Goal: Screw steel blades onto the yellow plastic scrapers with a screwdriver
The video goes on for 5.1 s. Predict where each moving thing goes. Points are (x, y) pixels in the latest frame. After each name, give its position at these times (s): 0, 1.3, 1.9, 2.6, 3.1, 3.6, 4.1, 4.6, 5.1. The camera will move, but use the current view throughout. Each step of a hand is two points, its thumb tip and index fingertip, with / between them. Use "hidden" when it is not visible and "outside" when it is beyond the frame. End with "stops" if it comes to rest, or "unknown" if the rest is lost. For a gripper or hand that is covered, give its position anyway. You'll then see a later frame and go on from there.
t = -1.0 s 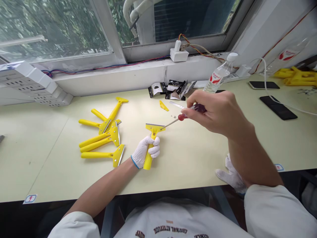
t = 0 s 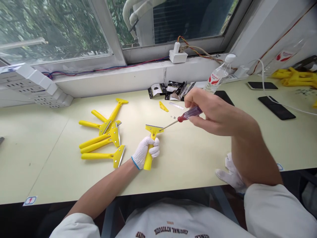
screwdriver with red and purple handle: (181, 119) (182, 117) (184, 116) (177, 117) (196, 102) (193, 119) (194, 117) stops
yellow plastic scraper: (152, 143) (152, 143) (152, 143) (152, 144) (128, 154) (108, 163) (109, 144) (110, 147) (110, 147)
yellow plastic scraper: (117, 110) (117, 110) (117, 110) (117, 110) (117, 110) (117, 110) (117, 110) (128, 103) (135, 99)
yellow plastic scraper: (105, 156) (105, 156) (105, 156) (105, 156) (105, 156) (105, 156) (93, 140) (106, 140) (106, 140)
right hand: (186, 117)/(189, 112) (189, 114)/(188, 113) (184, 109)/(187, 110) (176, 118)/(178, 106) (189, 81)/(188, 87) (186, 111)/(188, 107) (186, 106)/(191, 105) (180, 107)/(180, 105) (182, 109)/(180, 110)

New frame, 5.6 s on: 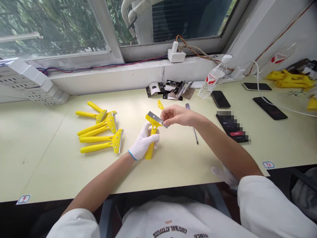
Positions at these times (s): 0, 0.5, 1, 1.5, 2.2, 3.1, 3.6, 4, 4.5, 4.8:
yellow plastic scraper: (153, 135) (152, 140) (150, 144) (149, 148) (151, 145) (151, 145) (149, 145) (149, 146) (151, 147) (152, 147)
steel blade: (156, 118) (155, 125) (153, 130) (155, 134) (158, 131) (158, 132) (162, 136) stops
yellow plastic clamp plate: (160, 105) (160, 105) (160, 105) (160, 105) (154, 119) (164, 124) (158, 134) (156, 133) (160, 139) (160, 139)
left hand: (160, 137)/(157, 126) (160, 140)/(159, 131) (158, 138)/(158, 135) (157, 135)/(156, 140) (158, 139)/(159, 139) (158, 143)/(161, 138) (160, 140)/(160, 139) (159, 137)/(159, 144) (159, 136)/(162, 142) (160, 138)/(161, 144)
right hand: (164, 125)/(164, 121) (166, 131)/(163, 129) (164, 134)/(163, 131) (159, 132)/(161, 132) (157, 126)/(156, 126) (160, 118)/(160, 118) (156, 128)/(156, 125) (156, 129)/(158, 127) (159, 140)/(163, 136) (165, 121)/(168, 122)

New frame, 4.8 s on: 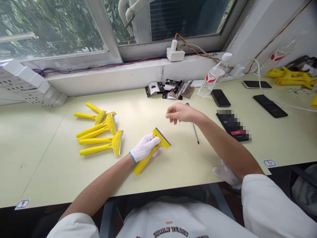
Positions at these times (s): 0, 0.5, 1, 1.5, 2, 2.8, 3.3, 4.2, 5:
steel blade: (163, 136) (164, 136) (164, 136) (165, 138) (167, 141) (169, 149) (169, 149) (168, 147) (170, 140)
yellow plastic clamp plate: (161, 139) (162, 139) (162, 139) (163, 143) (163, 142) (165, 150) (165, 150) (165, 149) (165, 140)
small metal fastener: hidden (168, 115) (158, 127) hidden hidden hidden hidden hidden hidden
left hand: (161, 139)/(162, 145) (161, 139)/(162, 145) (162, 137)/(162, 146) (163, 138)/(164, 147) (162, 140)/(164, 147) (164, 148)/(163, 155) (165, 148)/(162, 157) (164, 148)/(162, 157) (155, 146)/(158, 131)
right hand: (166, 121)/(169, 122) (170, 114)/(170, 116) (161, 126)/(162, 128) (160, 135)/(161, 137) (159, 135)/(157, 130) (164, 141)/(162, 139) (163, 142)/(159, 140) (162, 139)/(158, 139) (164, 134)/(162, 132)

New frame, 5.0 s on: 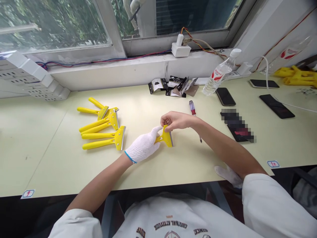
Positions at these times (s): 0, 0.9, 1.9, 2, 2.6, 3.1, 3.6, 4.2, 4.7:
yellow plastic scraper: (155, 140) (153, 139) (149, 135) (148, 133) (149, 138) (148, 138) (148, 138) (149, 139) (152, 140)
steel blade: (171, 137) (167, 135) (162, 128) (159, 124) (153, 121) (151, 120) (151, 120) (154, 122) (156, 123)
yellow plastic clamp plate: (167, 137) (164, 136) (160, 130) (157, 127) (153, 125) (151, 124) (152, 125) (154, 126) (156, 127)
small metal screw: (175, 114) (175, 114) (175, 114) (176, 114) (168, 111) (158, 125) (159, 126) hidden hidden
left hand: (156, 142)/(160, 128) (156, 139)/(164, 131) (152, 135)/(157, 125) (152, 133)/(156, 124) (156, 132)/(157, 131) (156, 132)/(156, 131) (157, 132)/(158, 133) (158, 133)/(159, 134) (159, 135)/(159, 136)
right hand: (167, 131)/(164, 128) (162, 130)/(159, 126) (177, 113)/(176, 113) (178, 113)/(176, 113) (170, 112)/(170, 114) (163, 124)/(160, 128) (162, 125)/(160, 128) (161, 128)/(162, 121) (185, 107)/(191, 107)

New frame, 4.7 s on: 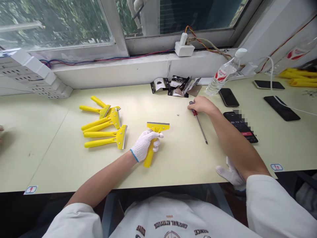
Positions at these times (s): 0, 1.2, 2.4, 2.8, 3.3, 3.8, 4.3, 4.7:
screwdriver with red and purple handle: (195, 114) (191, 97) (190, 97) (189, 97) (188, 96) (188, 95) (186, 97) (186, 96)
right hand: (187, 108)/(194, 108) (196, 76)/(198, 80) (195, 77)/(197, 82) (193, 76)/(195, 83) (191, 76)/(194, 83) (193, 77)/(195, 82) (193, 80)/(191, 82) (191, 79)/(192, 85)

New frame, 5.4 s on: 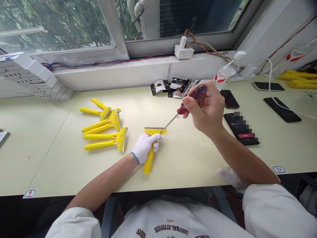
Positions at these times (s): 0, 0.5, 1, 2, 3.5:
screwdriver with red and purple handle: (181, 110) (184, 122) (186, 123) (180, 129) (180, 128)
right hand: (183, 100)/(189, 97) (183, 120)/(191, 118) (192, 113)/(195, 118) (182, 128)/(187, 127) (185, 130)/(184, 129)

